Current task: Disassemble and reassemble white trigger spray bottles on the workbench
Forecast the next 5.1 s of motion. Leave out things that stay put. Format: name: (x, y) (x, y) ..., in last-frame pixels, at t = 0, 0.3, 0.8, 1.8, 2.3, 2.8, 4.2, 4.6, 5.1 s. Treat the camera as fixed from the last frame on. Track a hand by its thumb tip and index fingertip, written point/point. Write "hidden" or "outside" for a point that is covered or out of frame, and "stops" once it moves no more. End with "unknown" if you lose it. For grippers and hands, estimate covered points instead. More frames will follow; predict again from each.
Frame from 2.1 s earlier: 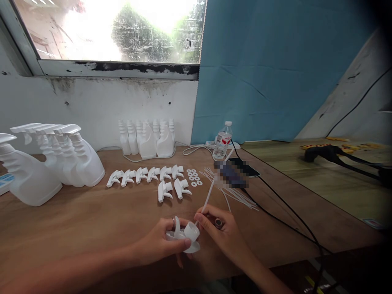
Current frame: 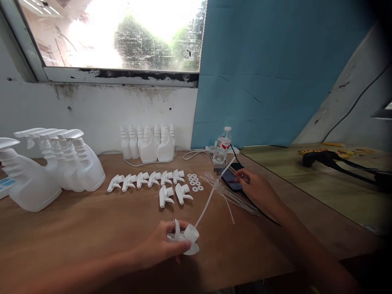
white trigger spray head: (186, 238) (185, 237) (186, 238) (186, 240) (187, 241) (193, 243) (173, 220) (168, 222) (169, 229)
translucent dip tube: (213, 189) (212, 189) (213, 190) (214, 199) (226, 194) (254, 192) (225, 207) hidden hidden
small clear-handled screwdriver: (244, 177) (233, 188) (229, 191) (216, 206) (228, 211) (255, 213) (222, 194) (206, 199) (205, 237)
right hand: (239, 180)/(235, 177) (225, 187)/(223, 186) (220, 189)/(218, 189) (199, 205)/(202, 217) (212, 203)/(218, 226) (238, 197)/(240, 223) (212, 179)/(207, 199) (187, 192)/(192, 210) (185, 226)/(194, 236)

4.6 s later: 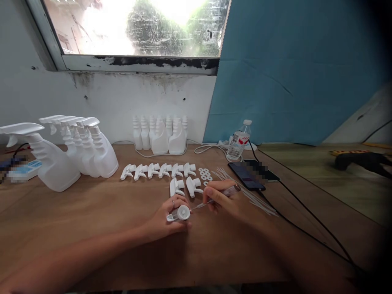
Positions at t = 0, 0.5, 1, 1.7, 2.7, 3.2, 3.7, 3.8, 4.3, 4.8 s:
small clear-handled screwdriver: (223, 194) (221, 233) (210, 219) (214, 203) (216, 216) (220, 204) (230, 177) (229, 177) (236, 176) (230, 178)
white ring gasket: hidden hidden hidden hidden (181, 216) (188, 208) (208, 191) (212, 188) stops
left hand: (192, 228)/(190, 214) (191, 225)/(190, 218) (188, 226)/(191, 222) (186, 227)/(190, 223) (190, 221)/(186, 220) (192, 221)/(190, 220) stops
right hand: (203, 186)/(206, 204) (199, 220)/(209, 231) (192, 210)/(204, 224) (196, 196)/(200, 213) (198, 216)/(185, 219) (212, 200)/(191, 211) (220, 169)/(213, 186) (219, 170)/(212, 187) (224, 168)/(217, 184) (217, 172)/(214, 186)

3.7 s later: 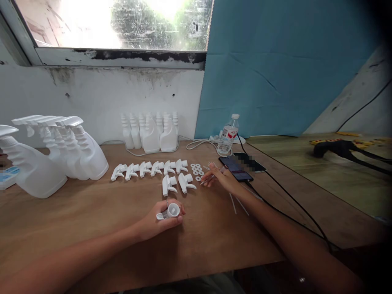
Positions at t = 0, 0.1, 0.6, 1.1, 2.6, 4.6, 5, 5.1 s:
white trigger spray head: (170, 212) (170, 212) (171, 212) (171, 213) (151, 187) stops
small clear-handled screwdriver: (219, 171) (218, 171) (225, 170) (219, 172) (221, 172) (227, 171) (222, 165) (213, 180)
white plastic bottle body: (38, 171) (38, 171) (38, 171) (38, 171) (38, 171) hidden (77, 152) (101, 158)
white trigger spray head: (7, 133) (7, 133) (7, 133) (7, 133) (7, 133) hidden (140, 156) (173, 180)
left hand: (184, 219)/(182, 217) (184, 220)/(183, 216) (184, 219)/(184, 215) (185, 220)/(183, 218) (162, 195)/(157, 179) unknown
right hand: (210, 164)/(204, 181) (209, 165)/(203, 182) (213, 162)/(208, 178) (207, 167)/(205, 180) (208, 166)/(206, 179) (214, 162)/(210, 176) (211, 158)/(204, 166) (203, 161)/(191, 170)

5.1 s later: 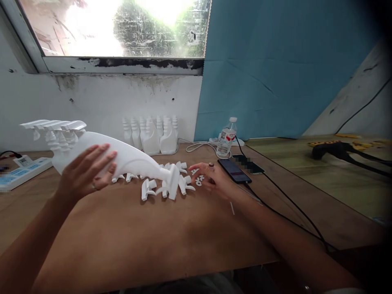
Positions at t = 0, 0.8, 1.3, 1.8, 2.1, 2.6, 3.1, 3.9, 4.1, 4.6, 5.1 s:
small clear-handled screwdriver: (210, 180) (216, 189) (246, 161) hidden hidden hidden hidden hidden hidden hidden hidden
white plastic bottle body: (104, 159) (137, 186) (132, 137) (136, 138) stops
white trigger spray head: (171, 180) (213, 165) (237, 152) (233, 153) (232, 154) (232, 154) (230, 156) (228, 157) (228, 157) stops
translucent dip tube: hidden (189, 174) (205, 114) (197, 122) (194, 122) (192, 124) (191, 127) (190, 129) (190, 129) (190, 129) (193, 128)
white plastic bottle body: (150, 138) (150, 138) (150, 138) (150, 138) (150, 138) (150, 138) (150, 138) (150, 138) (158, 160) (153, 144) (153, 138)
left hand: (112, 166)/(113, 171) (141, 176)/(146, 170) (130, 141)/(125, 137) (131, 143)/(129, 136) (132, 145)/(130, 136) (134, 149)/(128, 139) (135, 150)/(129, 139) (146, 145)/(154, 139) (154, 162)/(168, 158) (154, 143)/(158, 135) (154, 131)/(150, 118)
right hand: (201, 163)/(190, 171) (208, 171)/(203, 167) (228, 151)/(234, 147) (222, 154)/(227, 150) (221, 155)/(225, 151) (221, 156)/(225, 152) stops

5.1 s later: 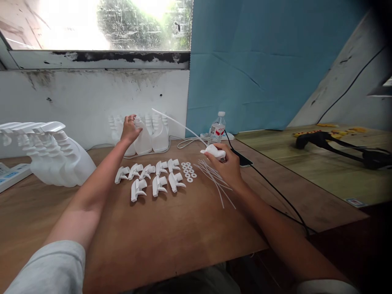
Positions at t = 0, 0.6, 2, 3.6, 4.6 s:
small clear-handled screwdriver: hidden (224, 159) (194, 185) (233, 162) (187, 214)
white trigger spray head: (213, 152) (213, 155) (167, 194) (156, 209) (155, 204)
translucent dip tube: (179, 124) (185, 121) (224, 170) hidden hidden
left hand: (142, 129)/(137, 116) (142, 132)/(140, 118) (168, 192)/(171, 195) (156, 205)/(161, 202) (158, 200)/(156, 202)
right hand: (206, 154)/(211, 147) (209, 152)/(212, 148) (179, 190)/(174, 187) (221, 156)/(216, 163) (175, 213)/(176, 215)

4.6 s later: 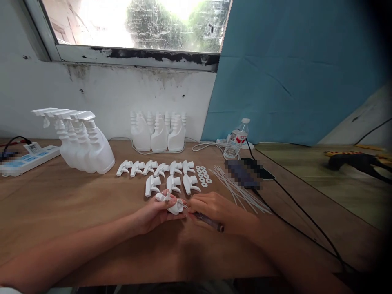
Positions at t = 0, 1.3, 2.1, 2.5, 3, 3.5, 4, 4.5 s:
small clear-handled screwdriver: (206, 220) (209, 206) (226, 171) (225, 172) (228, 172) (210, 181) (222, 181) (224, 173)
white ring gasket: hidden (178, 207) (209, 181) (210, 181) (209, 181) (209, 180) (209, 180) (213, 186)
right hand: (193, 216)/(193, 218) (180, 207)/(188, 207) (209, 177)/(217, 181) (211, 175)/(220, 181) (208, 170)/(209, 178) (201, 184)/(205, 184) (210, 184)/(215, 185) (209, 175)/(208, 183)

